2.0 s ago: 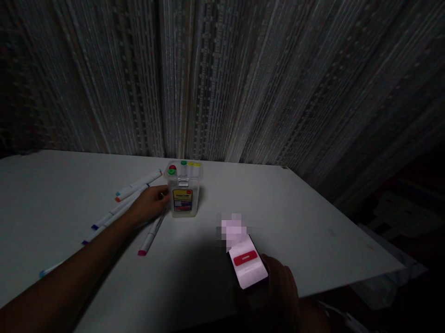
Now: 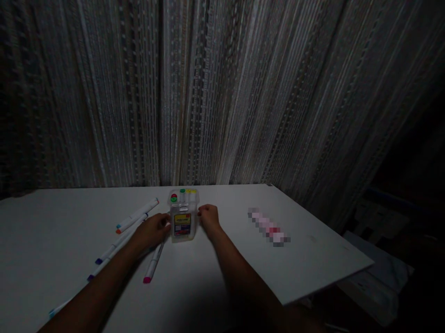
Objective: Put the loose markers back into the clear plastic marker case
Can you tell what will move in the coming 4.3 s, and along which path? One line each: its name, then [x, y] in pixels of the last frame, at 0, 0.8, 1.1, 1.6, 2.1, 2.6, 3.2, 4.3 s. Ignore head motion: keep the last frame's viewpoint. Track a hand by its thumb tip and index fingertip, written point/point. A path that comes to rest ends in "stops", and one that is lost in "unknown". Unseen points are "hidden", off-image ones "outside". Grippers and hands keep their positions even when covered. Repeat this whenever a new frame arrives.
right hand: [201, 208]/[197, 208] [196, 217]/[190, 217] [196, 217]/[190, 218] [196, 217]/[190, 218] [217, 216]/[213, 216] [275, 241]/[284, 235] [274, 239]/[283, 238] unknown

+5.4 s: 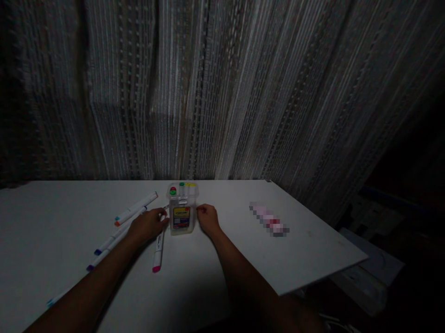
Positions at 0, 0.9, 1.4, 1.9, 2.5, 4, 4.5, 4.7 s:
white marker with pink caps: [159, 245] [152, 251] [159, 244] [155, 210] [186, 184] [181, 205] stops
left hand: [167, 218]/[166, 216] [168, 219]/[166, 215] [165, 214]/[165, 211] [136, 183]/[135, 185] [179, 167]/[175, 168] [183, 189]/[178, 187] stops

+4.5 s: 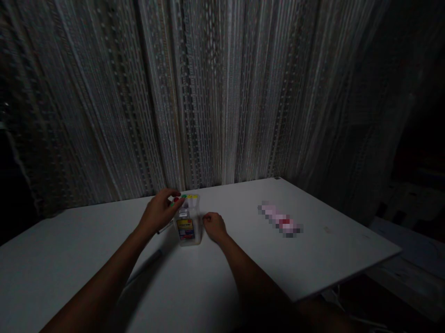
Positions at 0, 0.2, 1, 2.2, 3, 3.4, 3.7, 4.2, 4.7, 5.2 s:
left hand: [183, 198]/[180, 197] [181, 198]/[180, 197] [177, 214]/[174, 199] [188, 223]/[184, 213] stops

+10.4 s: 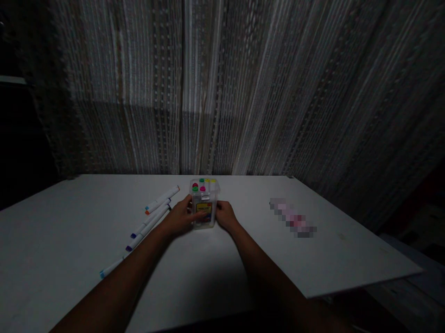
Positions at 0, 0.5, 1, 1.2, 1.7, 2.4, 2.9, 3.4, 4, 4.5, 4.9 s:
right hand: [212, 207]/[206, 206] [229, 212]/[227, 214] [209, 205]/[205, 206] [212, 207]/[206, 206] stops

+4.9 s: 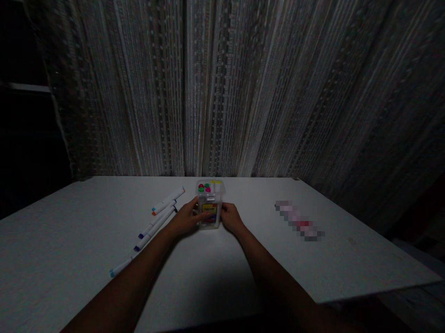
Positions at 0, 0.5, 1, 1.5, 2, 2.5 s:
left hand: [211, 212]/[209, 202] [211, 217]/[209, 202] [205, 202]/[206, 202] [207, 206]/[207, 198] [208, 209]/[207, 199] [209, 214]/[208, 203]

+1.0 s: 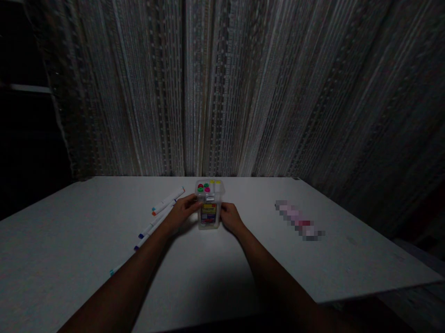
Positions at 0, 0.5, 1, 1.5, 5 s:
left hand: [205, 202]/[206, 202] [206, 205]/[207, 198] [208, 209]/[207, 199] [209, 214]/[208, 202] [207, 197]/[201, 186]

